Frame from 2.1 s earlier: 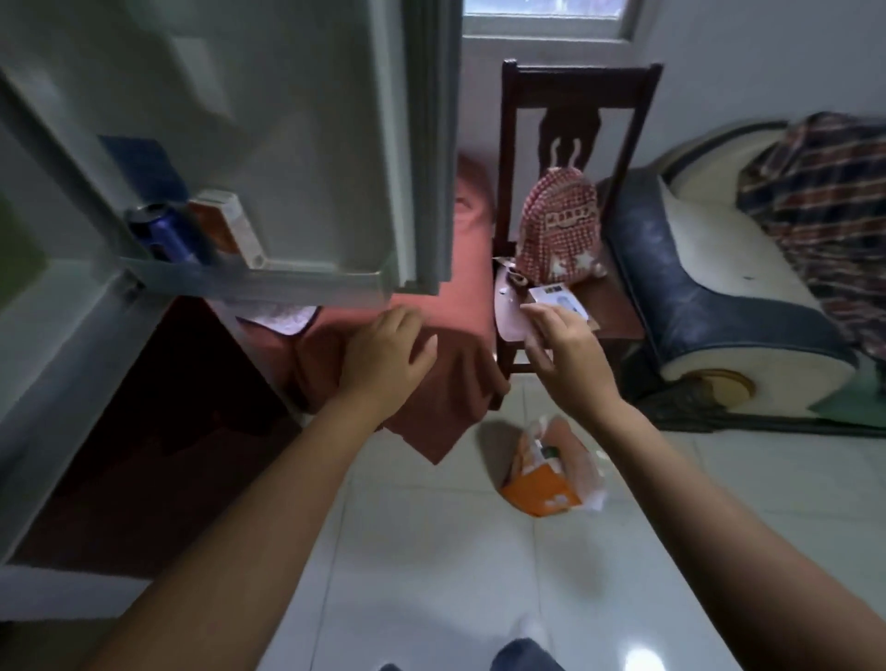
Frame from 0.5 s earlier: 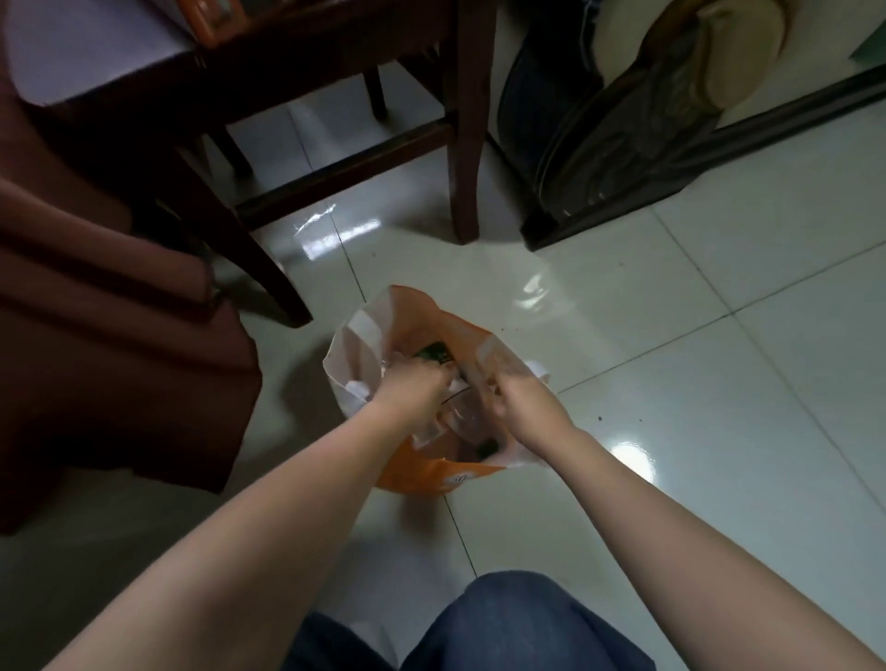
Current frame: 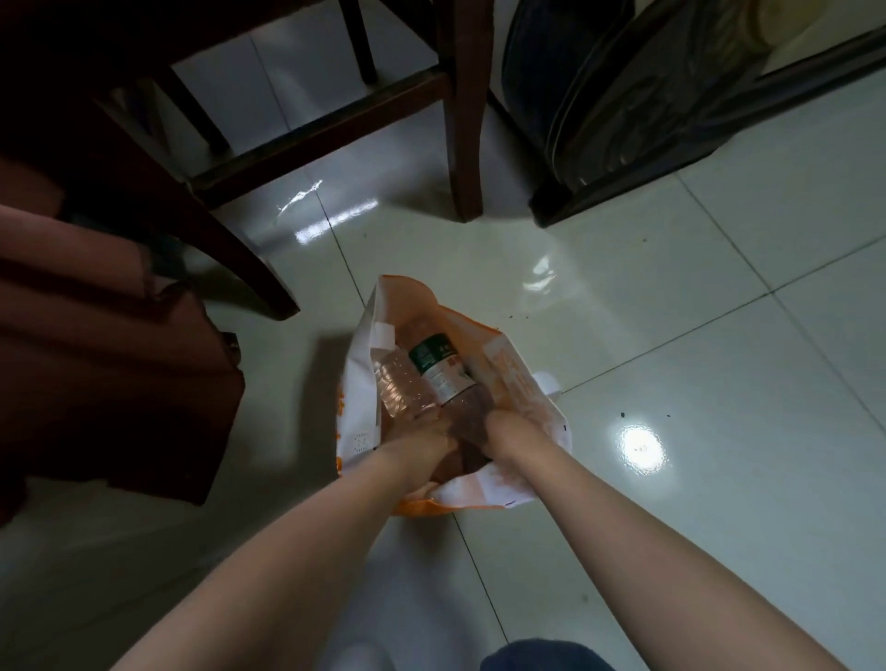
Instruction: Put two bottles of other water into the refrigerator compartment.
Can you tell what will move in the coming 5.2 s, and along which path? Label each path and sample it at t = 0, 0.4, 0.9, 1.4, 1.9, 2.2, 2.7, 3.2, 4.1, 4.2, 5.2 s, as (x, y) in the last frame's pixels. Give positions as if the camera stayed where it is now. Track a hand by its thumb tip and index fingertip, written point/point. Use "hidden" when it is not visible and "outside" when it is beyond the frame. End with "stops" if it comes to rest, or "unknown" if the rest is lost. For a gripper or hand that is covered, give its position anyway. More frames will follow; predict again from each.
clear water bottle with white cap: (403, 387) (407, 403) (436, 440) (406, 366) (331, 360) hidden hidden hidden hidden hidden hidden
water bottle with green cap and label: (438, 390) (437, 387) (436, 383) (456, 394) (478, 399) hidden hidden hidden hidden hidden hidden

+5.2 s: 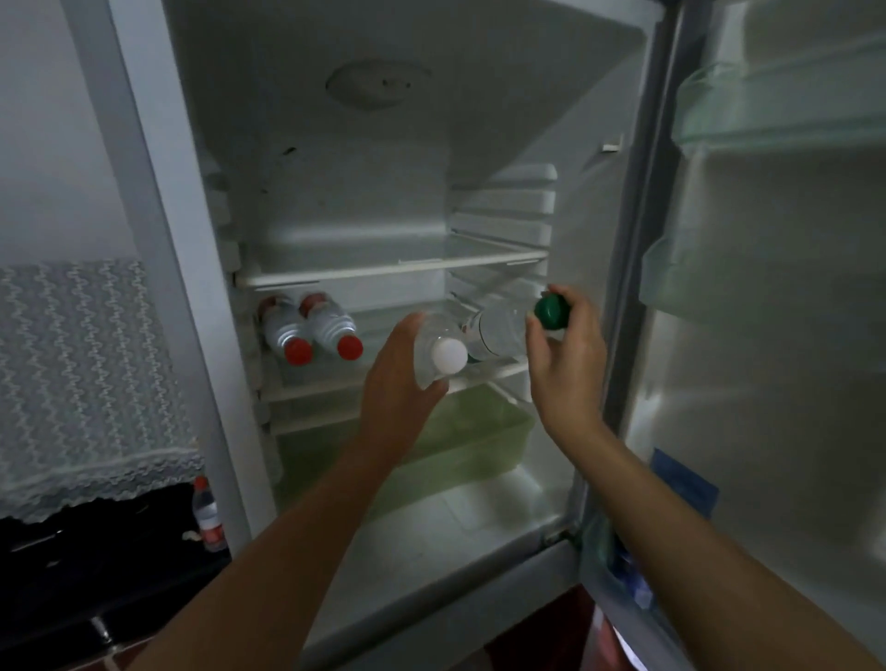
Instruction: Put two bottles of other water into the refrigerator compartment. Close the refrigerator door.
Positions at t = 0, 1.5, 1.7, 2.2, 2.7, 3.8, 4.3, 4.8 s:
clear water bottle with white cap: (438, 349) (399, 320) (393, 316) (374, 313) (373, 313) (377, 321) stops
water bottle with green cap and label: (504, 328) (441, 315) (437, 313) (415, 313) (404, 310) (410, 316) stops
left hand: (444, 379)/(421, 315) (450, 359)/(434, 307) (439, 352)/(427, 306) (403, 346)/(394, 312) (402, 341)/(391, 308) (423, 358)/(416, 337) (514, 503)/(500, 471) outside
right hand: (532, 317)/(550, 288) (457, 335)/(461, 306) (451, 339)/(454, 307) (420, 337)/(429, 303) (410, 332)/(418, 301) (480, 377)/(480, 352) (652, 557)/(642, 513) outside

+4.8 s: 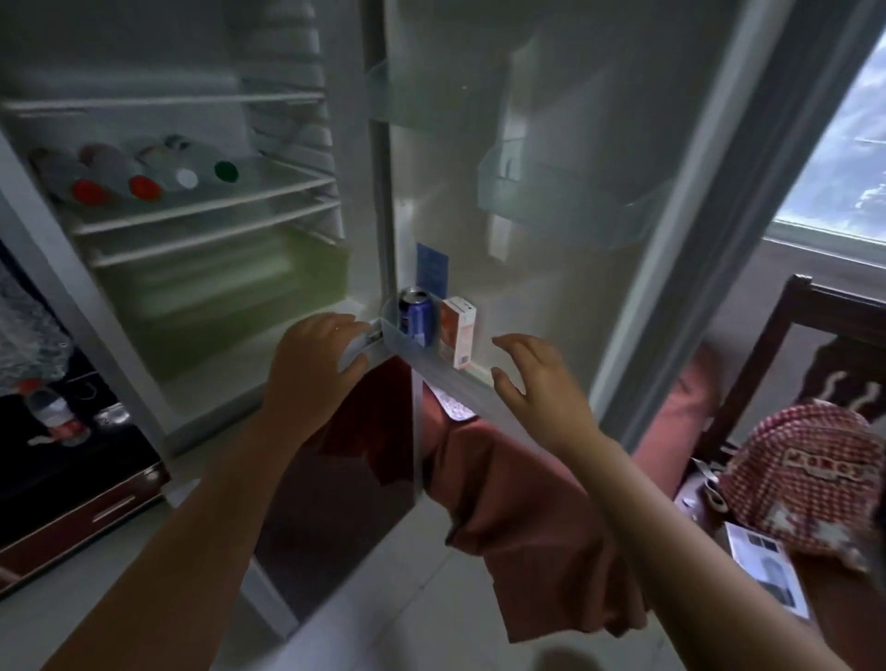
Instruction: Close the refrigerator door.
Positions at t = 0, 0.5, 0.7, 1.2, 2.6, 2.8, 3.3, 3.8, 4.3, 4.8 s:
dark red upper refrigerator door: (568, 194) (568, 194) (568, 194) (568, 194) (334, 212) (299, 203) (230, 142) (208, 131) (189, 136) (177, 136)
left hand: (364, 354)/(363, 339) (517, 339)/(509, 302) (574, 301)/(562, 245) (612, 254)/(614, 193) (140, 205)/(101, 123) (104, 151)/(20, 8) (7, 172)/outside outside outside outside
right hand: (496, 371)/(496, 342) (667, 395)/(671, 356) (737, 395)/(746, 357) (778, 363)/(794, 318) (326, 386)/(361, 241) (264, 355)/(263, 237) (146, 276)/(114, 192) (105, 258)/(71, 187) (102, 256)/(68, 187) (119, 249)/(93, 200)

